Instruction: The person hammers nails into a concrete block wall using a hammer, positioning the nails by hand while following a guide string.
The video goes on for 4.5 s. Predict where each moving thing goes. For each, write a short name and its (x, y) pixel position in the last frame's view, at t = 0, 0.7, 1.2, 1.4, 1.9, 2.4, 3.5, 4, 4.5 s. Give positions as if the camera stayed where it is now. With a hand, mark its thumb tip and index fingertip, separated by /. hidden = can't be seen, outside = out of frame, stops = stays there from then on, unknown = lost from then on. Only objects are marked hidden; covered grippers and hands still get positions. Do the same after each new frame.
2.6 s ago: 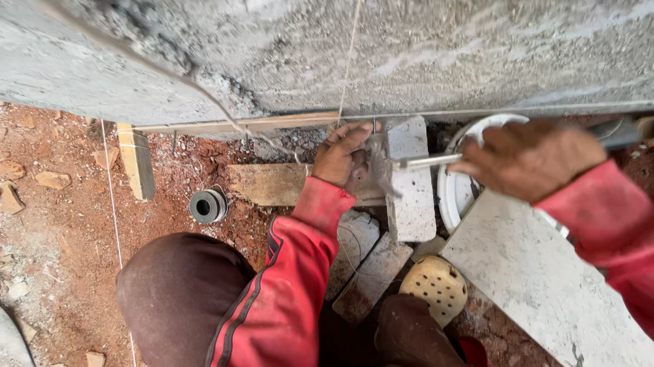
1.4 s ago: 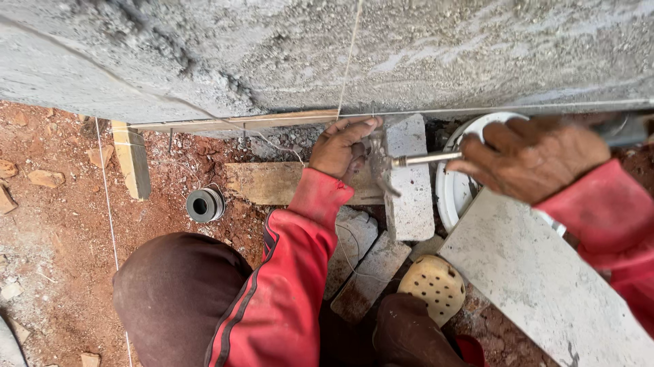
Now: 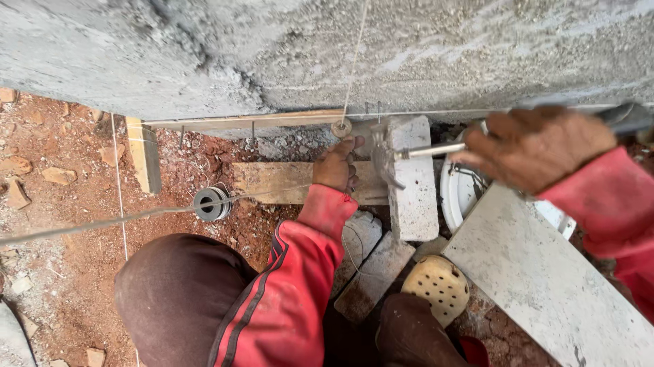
left hand: (350, 142)/(360, 142) (351, 145)/(361, 146) (351, 147)/(361, 148) (350, 148)/(360, 149) (350, 146)/(358, 149) (349, 147)/(359, 150) (353, 152)/(362, 152) (355, 157)/(364, 156) (356, 156)/(366, 157)
right hand: (472, 162)/(496, 143) (470, 162)/(498, 147) (472, 161)/(500, 143) (466, 161)/(492, 139) (460, 158)/(488, 138) (462, 160)/(494, 146) (459, 160)/(482, 135) (461, 163)/(480, 140) (459, 167)/(485, 152)

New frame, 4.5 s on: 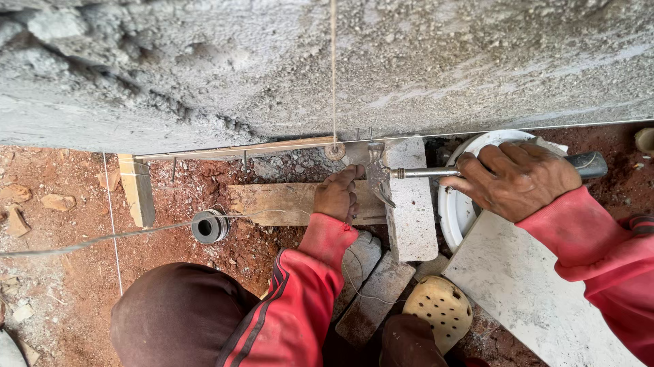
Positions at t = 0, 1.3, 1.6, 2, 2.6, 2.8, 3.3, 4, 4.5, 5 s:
claw hammer with black grip: (460, 171) (471, 183) (471, 185) (470, 189) (473, 191) (472, 187) (475, 186) (473, 192) (476, 189) (438, 252)
left hand: (351, 171)/(361, 171) (363, 175)/(368, 176) (363, 176)/(368, 178) (364, 176)/(373, 176) (367, 176)/(374, 177) (365, 176)/(372, 177) (366, 177)/(374, 177) (366, 178)/(374, 178) (368, 177)/(370, 180) (381, 175)/(413, 174)
right hand: (453, 184)/(479, 169) (461, 194)/(487, 180) (463, 198)/(486, 180) (461, 202)/(485, 182) (461, 202)/(485, 180) (463, 201)/(485, 180) (464, 198)/(487, 181) (463, 205)/(484, 185) (465, 202)/(486, 183) (438, 271)/(446, 257)

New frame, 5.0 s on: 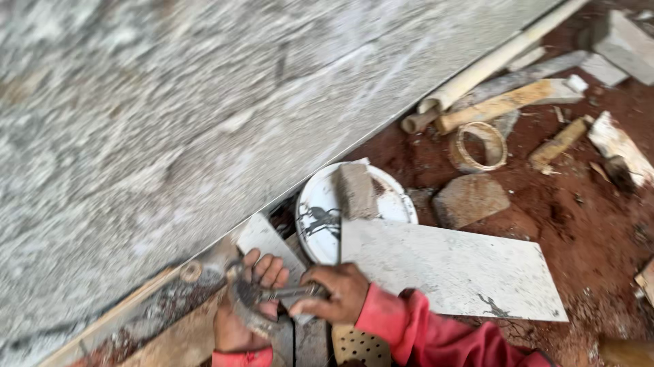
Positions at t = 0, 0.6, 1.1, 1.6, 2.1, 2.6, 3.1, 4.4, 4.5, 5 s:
claw hammer with black grip: (291, 294) (299, 279) (482, 245) outside hidden hidden outside outside outside outside
bunch of steel nails: hidden hidden (442, 243) hidden hidden outside outside outside hidden hidden
single steel nail: hidden hidden (443, 263) outside hidden outside outside outside outside outside
left hand: (228, 273)/(255, 254) (259, 273)/(263, 257) (399, 215)/(440, 201) unknown
right hand: (296, 307)/(303, 292) (307, 291)/(313, 281) (475, 277)/(464, 267) unknown

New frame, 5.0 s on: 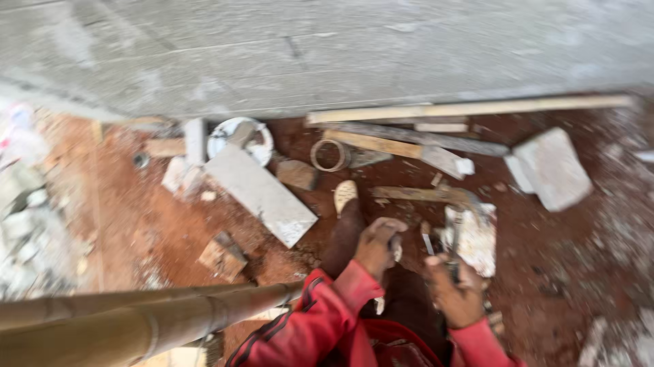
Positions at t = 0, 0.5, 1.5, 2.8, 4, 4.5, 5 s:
claw hammer with black grip: (453, 250) (450, 203) (412, 172) (394, 191) (408, 187) (417, 192) (425, 196)
single steel nail: (427, 243) (424, 207) hidden hidden hidden (345, 127) (349, 128)
left hand: (392, 227)/(401, 230) (406, 187)/(414, 192) (337, 144)/(337, 141) (327, 136)/(328, 133) (333, 137)/(335, 135) (347, 133)/(347, 130) (345, 138)/(346, 135)
right hand: (434, 266)/(434, 261) (439, 221)/(439, 222) (400, 174)/(400, 172) (386, 198)/(388, 194) (383, 191)/(385, 190) unknown

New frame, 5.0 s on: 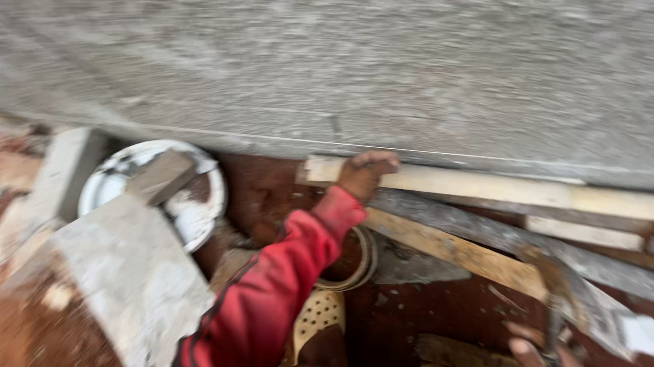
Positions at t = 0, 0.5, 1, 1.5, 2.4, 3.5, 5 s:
claw hammer with black grip: (553, 331) (538, 341) (538, 345) (538, 345) (535, 345) (511, 222) (518, 199)
single steel nail: (405, 152) (413, 154) (416, 157) (416, 156) (417, 155) (420, 156) (423, 158)
left hand: (392, 171)/(392, 166) (414, 163)/(411, 160) (417, 161)/(413, 159) (417, 160)/(415, 157) (417, 163)/(414, 159) (419, 168)/(418, 164) (420, 167)/(423, 164)
right hand: (505, 331)/(501, 323) (511, 335)/(510, 328) (509, 338)/(509, 332) (510, 340)/(508, 332) (507, 340)/(506, 333) (494, 233)/(507, 207) (514, 213)/(525, 189)

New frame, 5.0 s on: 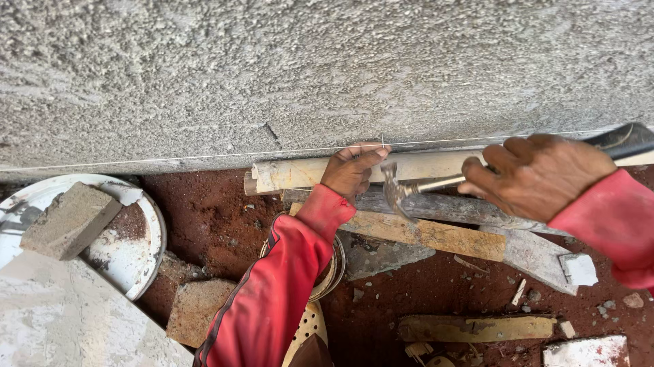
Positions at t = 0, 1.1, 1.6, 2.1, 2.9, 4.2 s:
claw hammer with black grip: (480, 174) (481, 180) (490, 167) (491, 160) (489, 168) (486, 187)
bunch of steel nails: hidden (360, 168) (363, 171) (364, 169) (366, 170) (367, 181)
single steel nail: (383, 143) (387, 145) (388, 145) (388, 144) (389, 144) (393, 156)
left hand: (381, 152)/(384, 149) (371, 150)/(385, 143) (373, 154)/(385, 146) (374, 154)/(389, 145) (376, 153)/(390, 142) (378, 166)/(391, 157)
right hand: (478, 189)/(485, 163) (476, 190)/(481, 167) (483, 180)/(493, 156) (490, 178)/(497, 154) (482, 179)/(495, 156) (482, 200)/(485, 171)

